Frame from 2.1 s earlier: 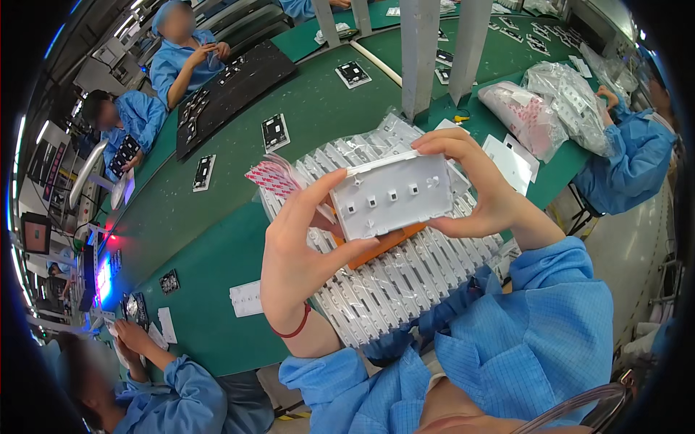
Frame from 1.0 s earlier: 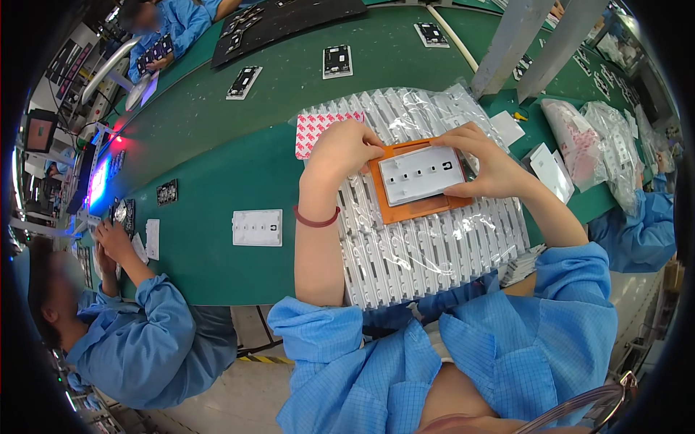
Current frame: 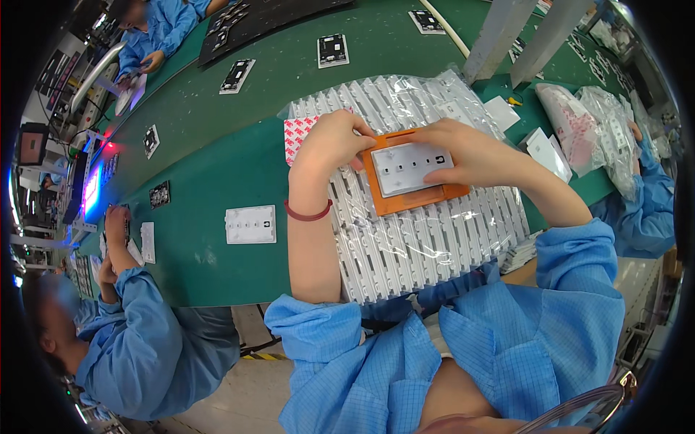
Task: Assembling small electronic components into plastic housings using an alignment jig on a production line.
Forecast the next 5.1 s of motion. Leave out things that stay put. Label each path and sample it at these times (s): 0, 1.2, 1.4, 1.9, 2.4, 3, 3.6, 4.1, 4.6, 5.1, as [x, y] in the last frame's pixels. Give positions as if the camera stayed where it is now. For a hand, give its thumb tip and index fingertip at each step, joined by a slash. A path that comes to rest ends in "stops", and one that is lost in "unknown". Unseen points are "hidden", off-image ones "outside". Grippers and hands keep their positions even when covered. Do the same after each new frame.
white plastic housing: [412, 168] [405, 177] [407, 188] [412, 200] [230, 201] [245, 188] stops
red-and-white adhesive backing papers: [300, 136] [302, 131] [304, 133] [303, 130] [309, 124] [316, 117] [320, 99] [324, 80] [329, 81] [370, 83]
adhesive faceplate with dark back: hidden hidden hidden hidden hidden hidden hidden hidden [575, 141] [448, 139]
left hand: [369, 143]/[367, 142] [370, 139]/[369, 139] [371, 140]/[369, 141] [372, 140]/[370, 141] [373, 137]/[367, 133] [379, 133]/[377, 131] [327, 88]/[329, 58] [364, 87]/[380, 74] [375, 92]/[386, 78] [449, 123]/[444, 107]
right hand: [432, 177]/[414, 139] [424, 188]/[415, 159] [431, 199]/[417, 171] [436, 216]/[416, 208] [231, 201]/[219, 176] [239, 168]/[219, 150] [542, 174]/[549, 160] [562, 157]/[560, 151] [556, 162]/[555, 157] [466, 136]/[458, 126]

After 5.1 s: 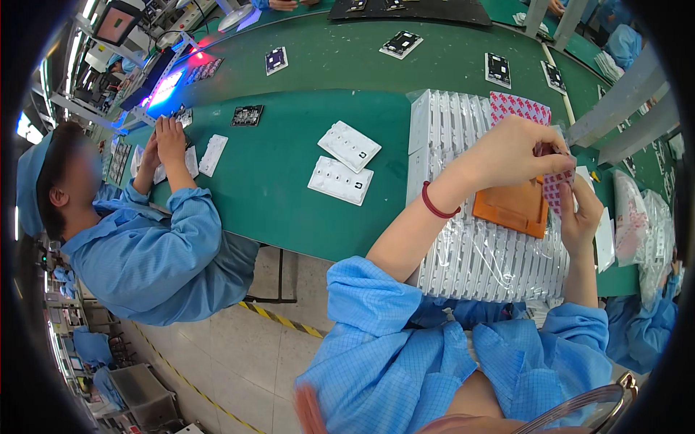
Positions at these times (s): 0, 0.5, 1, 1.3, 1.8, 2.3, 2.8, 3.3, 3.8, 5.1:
red-and-white adhesive backing papers: [519, 109] [540, 123] [542, 127] [541, 126] [543, 131] [550, 132] [548, 128] [543, 131] [537, 130] [529, 120]
adhesive faceplate with dark back: [554, 182] [559, 201] [559, 204] [560, 204] [553, 191] [556, 193] [559, 192] [552, 192] [550, 187] [556, 180]
left hand: [566, 169]/[563, 155] [573, 188]/[572, 180] [566, 192]/[572, 185] [564, 188]/[572, 181] [542, 194]/[560, 179] [550, 190]/[560, 179] [545, 185]/[559, 176] [542, 186]/[557, 178] [541, 179]/[558, 171] [535, 166]/[557, 140]
right hand: [564, 187]/[561, 176] [573, 216]/[564, 161] [570, 222]/[558, 168] [569, 225]/[563, 164] [545, 221]/[554, 168] [549, 226]/[551, 167] unknown

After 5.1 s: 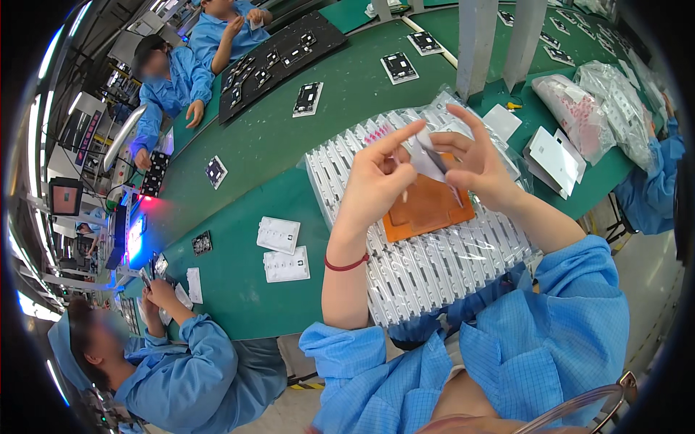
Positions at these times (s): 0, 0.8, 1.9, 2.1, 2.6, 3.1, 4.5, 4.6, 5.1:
red-and-white adhesive backing papers: [377, 135] [413, 151] [232, 172] [261, 132] [346, 143] [342, 149] [342, 150] [340, 147] [290, 115]
adhesive faceplate with dark back: [441, 165] [453, 157] [432, 185] [425, 187] [424, 194] [421, 193] [418, 199] stops
left hand: [408, 171]/[419, 128] [419, 156]/[412, 127] [223, 176]/[218, 157] [300, 144]/[302, 124] [386, 180]/[388, 171] [383, 178]/[385, 172] [381, 181]/[381, 174] [375, 176]/[376, 168] [268, 141]/[259, 110]
right hand: [449, 178]/[448, 110] [461, 188]/[457, 111] [448, 211]/[439, 134] [440, 213]/[428, 143] [441, 217]/[427, 160] [439, 216]/[423, 158] [489, 161]/[481, 148] [489, 164]/[479, 156] [461, 165]/[472, 129]

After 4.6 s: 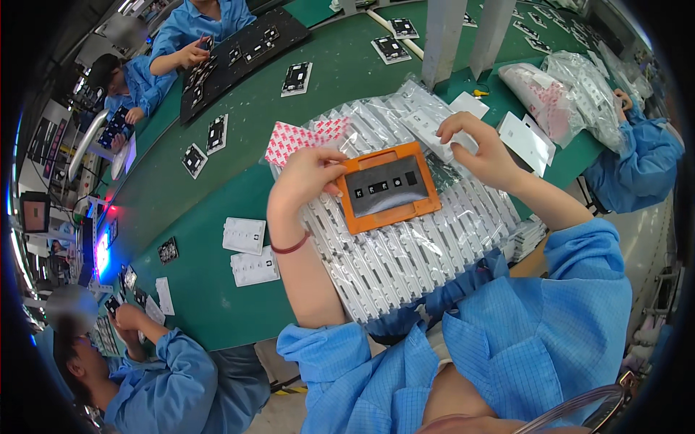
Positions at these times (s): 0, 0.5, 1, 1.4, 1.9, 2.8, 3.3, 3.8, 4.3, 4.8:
red-and-white adhesive backing papers: [303, 138] [250, 102] [281, 121] [307, 108] [315, 109] [275, 129] [323, 102] [331, 94] [304, 119] [298, 135]
white plastic housing: [434, 132] [433, 130] [439, 102] [397, 114] [401, 124] [426, 123] [438, 115] [455, 109] [623, 113] [602, 94]
left hand: [340, 166]/[341, 159] [227, 131]/[218, 99] [355, 141]/[305, 69] [356, 132]/[353, 134] [321, 115]/[352, 147] [341, 131]/[338, 113] [395, 162]/[399, 137] [383, 153]/[382, 130] [306, 139]/[307, 128] [280, 139]/[285, 122]
right hand: [459, 147]/[449, 140] [429, 151]/[439, 116] [442, 107]/[417, 97] [461, 94]/[421, 83] [463, 119]/[436, 85] [459, 126]/[447, 90] [479, 126]/[464, 82] [489, 122]/[473, 84] [619, 111]/[623, 116] [607, 99]/[619, 105]

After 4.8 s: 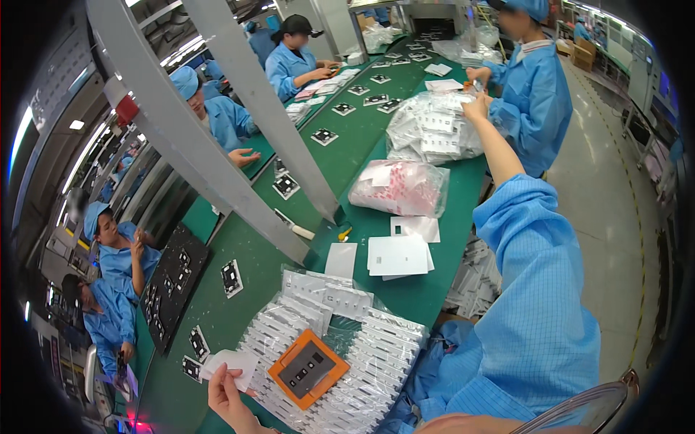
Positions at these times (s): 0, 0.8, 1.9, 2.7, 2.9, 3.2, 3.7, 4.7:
red-and-white adhesive backing papers: [230, 367] [225, 374] [253, 356] [225, 374] [234, 363] [225, 367] [221, 365] [209, 376]
white faceplate with red-printed backing: [397, 256] [394, 269] [281, 339] [267, 382] [284, 347] [379, 245] [372, 269] [372, 269]
white plastic housing: hidden hidden hidden hidden hidden [314, 344] [316, 318] [248, 392]
left hand: [221, 375]/[218, 362] [203, 384]/[188, 365] [308, 366]/[292, 343] [271, 376]/[242, 350] [275, 382]/[254, 359] [253, 374]/[246, 360] [248, 373]/[243, 362] [266, 379]/[226, 353]
right hand: [462, 99]/[476, 92] [380, 270]/[370, 255] [309, 314]/[297, 299] [321, 396]/[268, 329] [324, 344]/[287, 292] [389, 244]/[382, 200] [341, 304]/[344, 294] [314, 280]/[311, 275]

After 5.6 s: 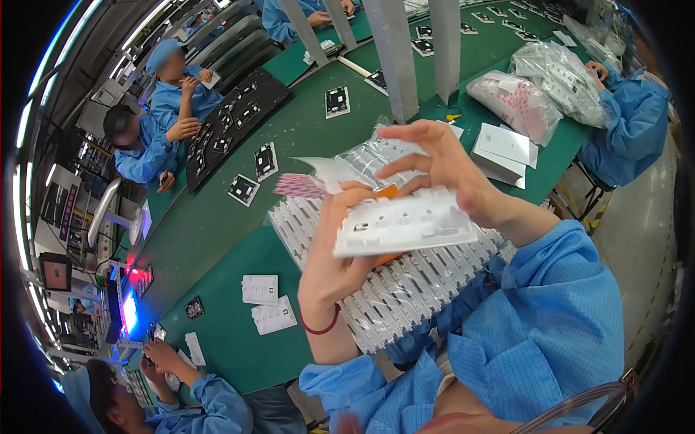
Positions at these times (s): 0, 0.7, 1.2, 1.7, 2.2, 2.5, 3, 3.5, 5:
red-and-white adhesive backing papers: [309, 180] [299, 182] [308, 176] [319, 175] [307, 176] [301, 179] [292, 181] [281, 212] [323, 227]
white plastic housing: [404, 225] [317, 213] [323, 238] [345, 219] [342, 215] [340, 222] [340, 222] [348, 242] [350, 174]
left hand: [389, 244]/[369, 193] [365, 219]/[308, 168] [311, 215]/[311, 170] [313, 210]/[315, 173] [315, 208]/[316, 175] [316, 209]/[317, 176] [314, 204]/[314, 175] [329, 224]/[327, 213] [361, 254]/[360, 252]
right hand: [470, 176]/[401, 133] [369, 228]/[349, 199] [418, 247]/[400, 140] [420, 252]/[416, 122] [417, 244]/[410, 129] [416, 246]/[410, 136] [409, 237]/[393, 158] [401, 241]/[378, 201] [405, 166]/[394, 150]

